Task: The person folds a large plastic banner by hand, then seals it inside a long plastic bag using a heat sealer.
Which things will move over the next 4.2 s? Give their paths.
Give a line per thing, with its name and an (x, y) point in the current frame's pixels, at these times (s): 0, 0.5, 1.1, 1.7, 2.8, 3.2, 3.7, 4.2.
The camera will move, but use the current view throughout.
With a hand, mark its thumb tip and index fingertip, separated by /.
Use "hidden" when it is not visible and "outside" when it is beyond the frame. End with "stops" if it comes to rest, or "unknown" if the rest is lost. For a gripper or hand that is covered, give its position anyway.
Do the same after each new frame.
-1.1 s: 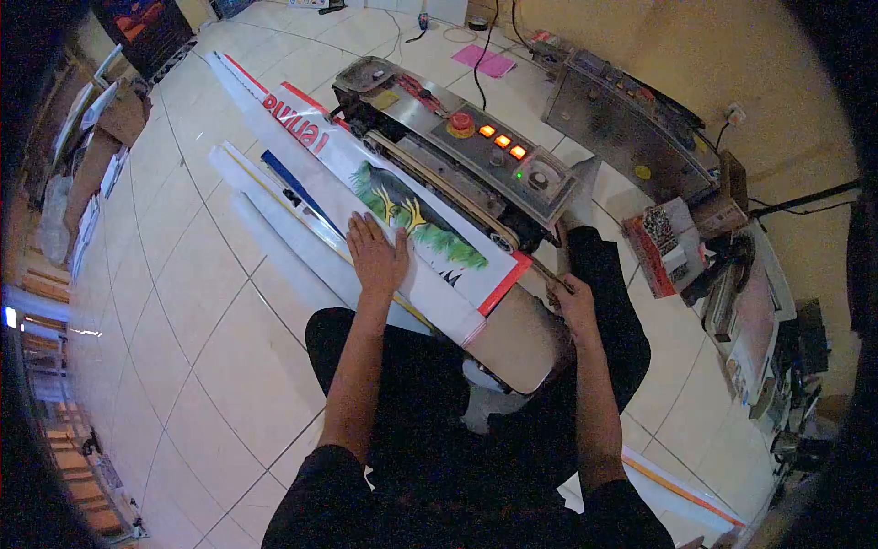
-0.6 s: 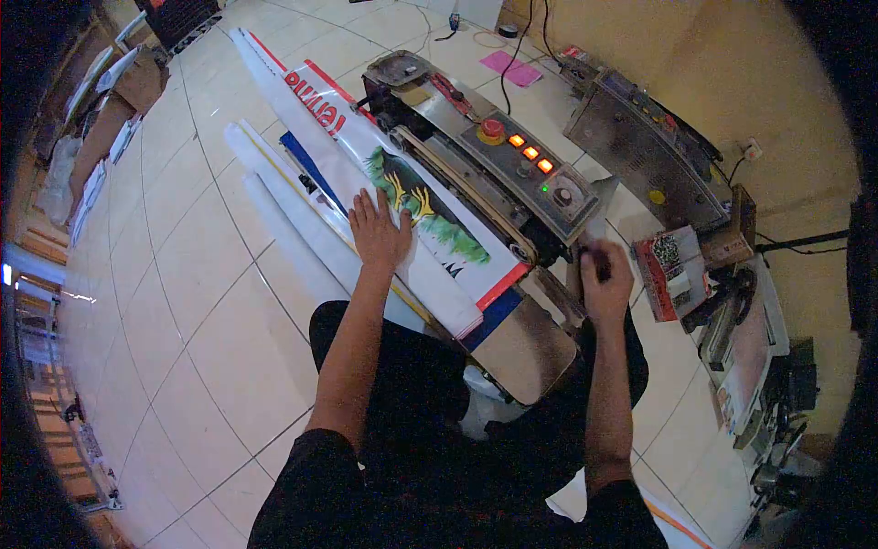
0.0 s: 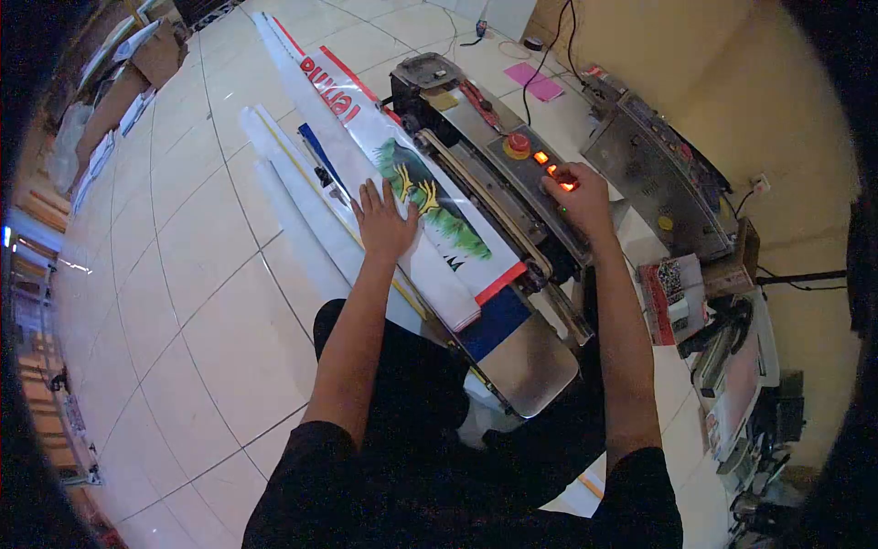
folded white printed plastic banner: (403, 184) (400, 179) (399, 179) (396, 177) (396, 179) (396, 178) (391, 177) (389, 198)
left hand: (412, 204)/(382, 179) (409, 200)/(380, 176) (408, 199)/(379, 176) (403, 196)/(376, 172) (397, 192)/(373, 170) (397, 190)/(373, 168) (394, 186)/(370, 165) (445, 278)/(430, 249)
right hand: (547, 181)/(556, 174) (550, 196)/(557, 187) (549, 204)/(557, 195) (551, 218)/(560, 208) (562, 246)/(567, 238) (565, 258)/(571, 249) (570, 268)/(575, 260) (576, 266)/(580, 260)

